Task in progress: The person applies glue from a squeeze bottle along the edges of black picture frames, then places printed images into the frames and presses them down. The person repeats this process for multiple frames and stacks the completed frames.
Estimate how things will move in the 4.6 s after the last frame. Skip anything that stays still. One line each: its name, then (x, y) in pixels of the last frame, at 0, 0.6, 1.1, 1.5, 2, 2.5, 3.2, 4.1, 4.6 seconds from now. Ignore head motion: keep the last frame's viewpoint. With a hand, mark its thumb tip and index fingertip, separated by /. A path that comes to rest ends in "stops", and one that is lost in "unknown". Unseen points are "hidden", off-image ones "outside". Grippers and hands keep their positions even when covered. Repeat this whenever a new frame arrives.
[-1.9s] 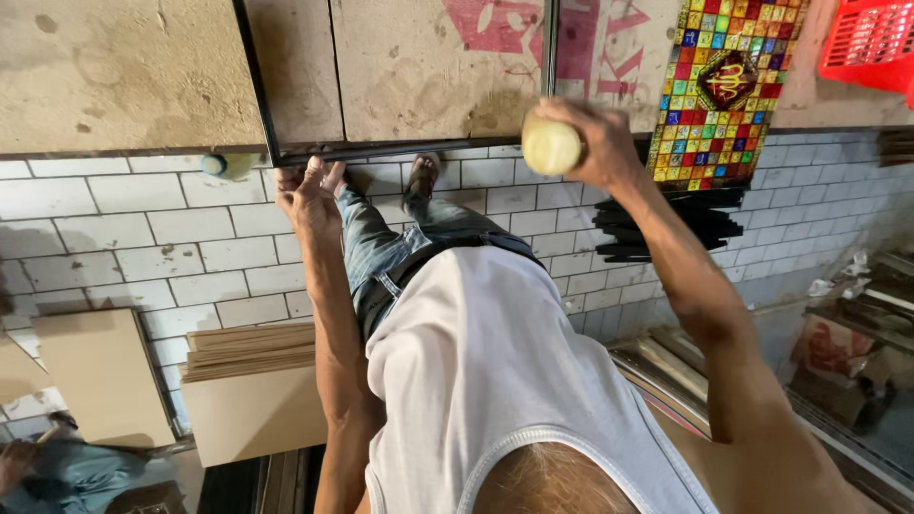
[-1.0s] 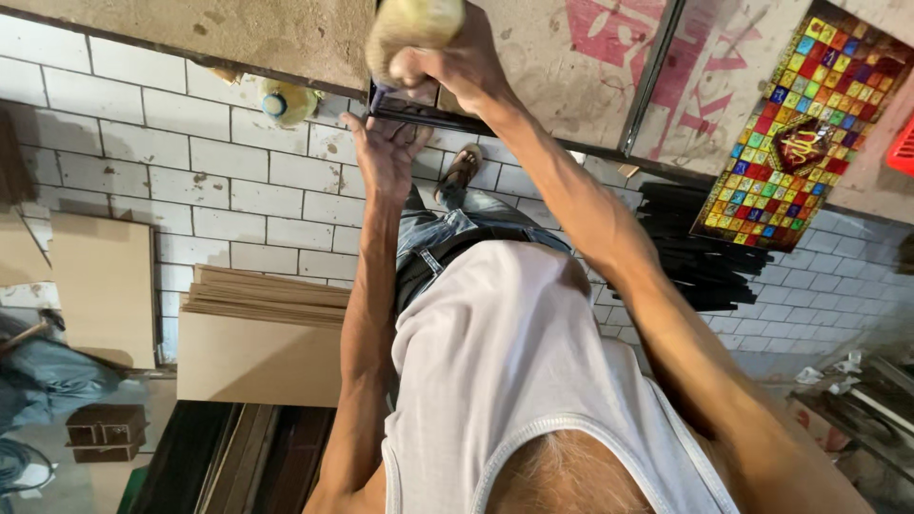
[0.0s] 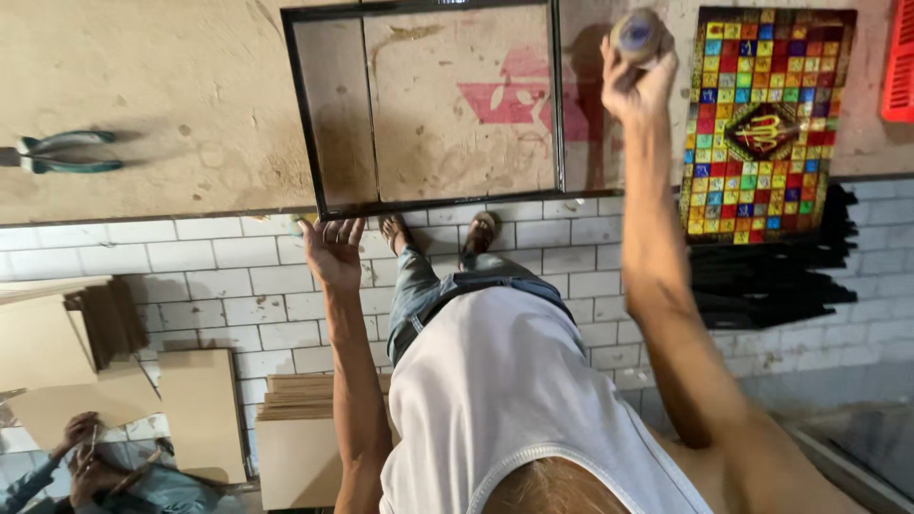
glue squeeze bottle: (638, 39) (632, 18) stops
colorful mosaic calligraphy print: (764, 128) (764, 128) (764, 128) (764, 128) (757, 141) (764, 138) (768, 137) (786, 129) (728, 182)
left hand: (287, 206)/(323, 200) (307, 223)/(315, 215) (576, 248)/(583, 231) (684, 246)/(716, 239) (674, 247)/(703, 232) (686, 241)/(719, 232) (703, 237)/(731, 229) (694, 232)/(744, 190) (588, 176)/(580, 147)
right hand: (659, 14)/(615, 19) (667, 76)/(639, 64) (785, 264)/(803, 256) (804, 242)/(808, 235) (791, 248)/(804, 243) (798, 248)/(817, 250) (810, 243)/(830, 247) (804, 221)/(823, 195) (816, 232)/(841, 182)

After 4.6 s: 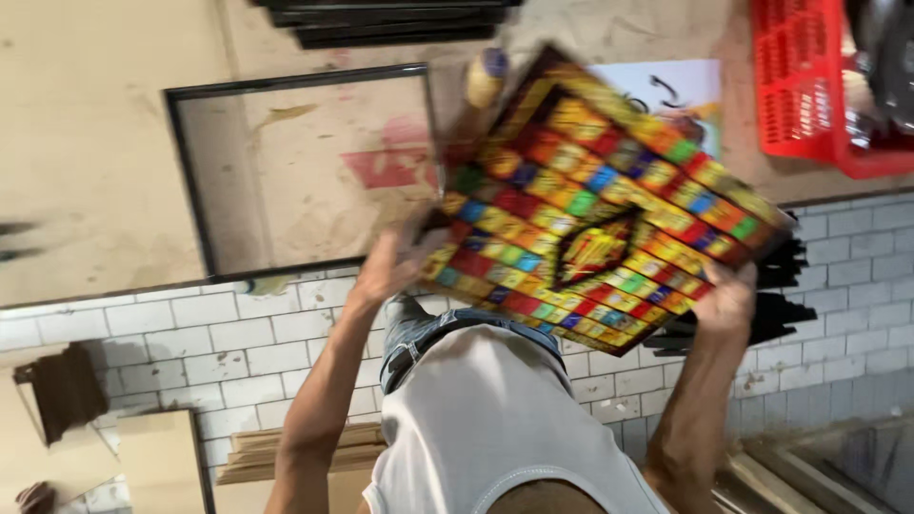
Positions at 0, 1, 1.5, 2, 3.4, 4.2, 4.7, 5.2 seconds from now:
black picture frame: (307, 171) (307, 171) (315, 176) (328, 169) (340, 210) (366, 229) (376, 236) (330, 221)
colorful mosaic calligraphy print: (597, 228) (329, 177) (329, 177) (338, 171) (350, 210) (367, 232) (375, 238) (332, 223)
left hand: (447, 237)/(445, 207) (225, 225)/(201, 195) (226, 226)/(201, 198) (227, 249)/(202, 236) (257, 309)/(271, 306) (266, 295)/(273, 303) (255, 301)/(250, 296) (317, 342)/(285, 319)
right hand: (704, 267)/(723, 215) (456, 210)/(467, 180) (450, 205)/(468, 176) (471, 233)/(484, 224) (478, 260)/(479, 255) (401, 333)/(399, 331) (413, 342)/(412, 341) (448, 191)/(465, 177)

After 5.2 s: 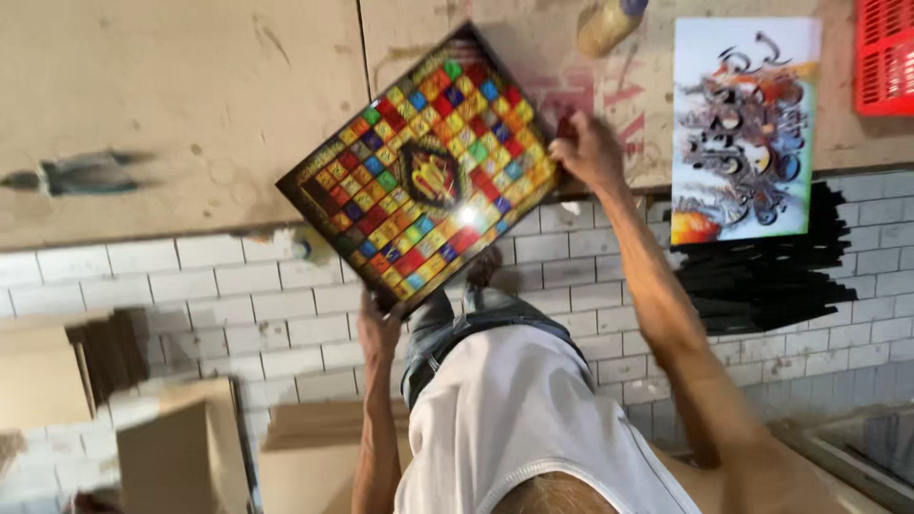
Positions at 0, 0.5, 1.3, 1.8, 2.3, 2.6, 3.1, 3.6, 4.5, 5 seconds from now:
black picture frame: (430, 170) (421, 186) outside outside outside outside outside outside hidden hidden
colorful mosaic calligraphy print: (430, 173) (421, 186) outside outside outside outside outside outside hidden hidden
left hand: (407, 292)/(377, 268) (374, 310)/(336, 270) (536, 48)/(512, 5) outside outside outside outside (436, 196)/(436, 200) (480, 218)/(479, 218) (689, 314)/(682, 312)
right hand: (547, 144)/(563, 130) (527, 162)/(540, 167) unknown

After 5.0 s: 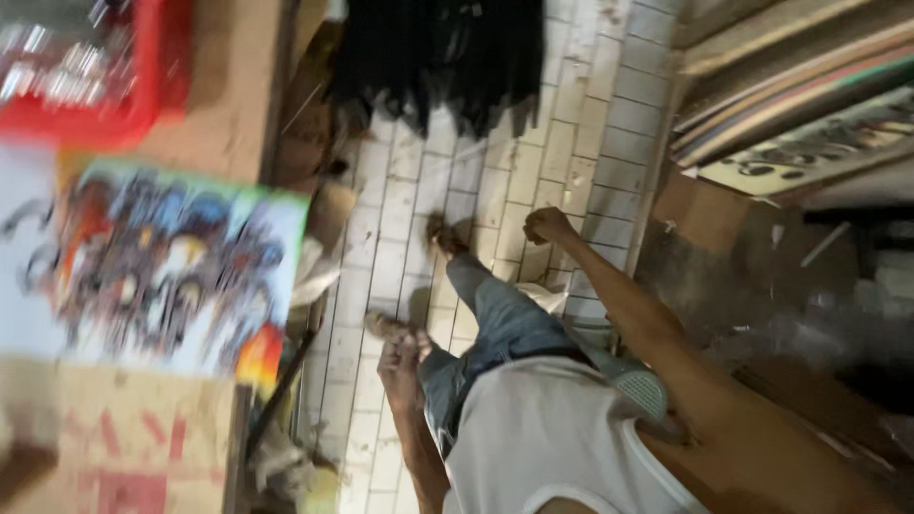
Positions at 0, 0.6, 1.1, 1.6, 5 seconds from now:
bunch of empty black frames: (511, 64) (511, 64) (508, 72) (529, 87) hidden
left hand: (409, 326)/(410, 319) (467, 361)/(464, 364) unknown
right hand: (513, 223)/(513, 224) (551, 85)/(543, 91) outside (573, 2)/(536, 16) unknown

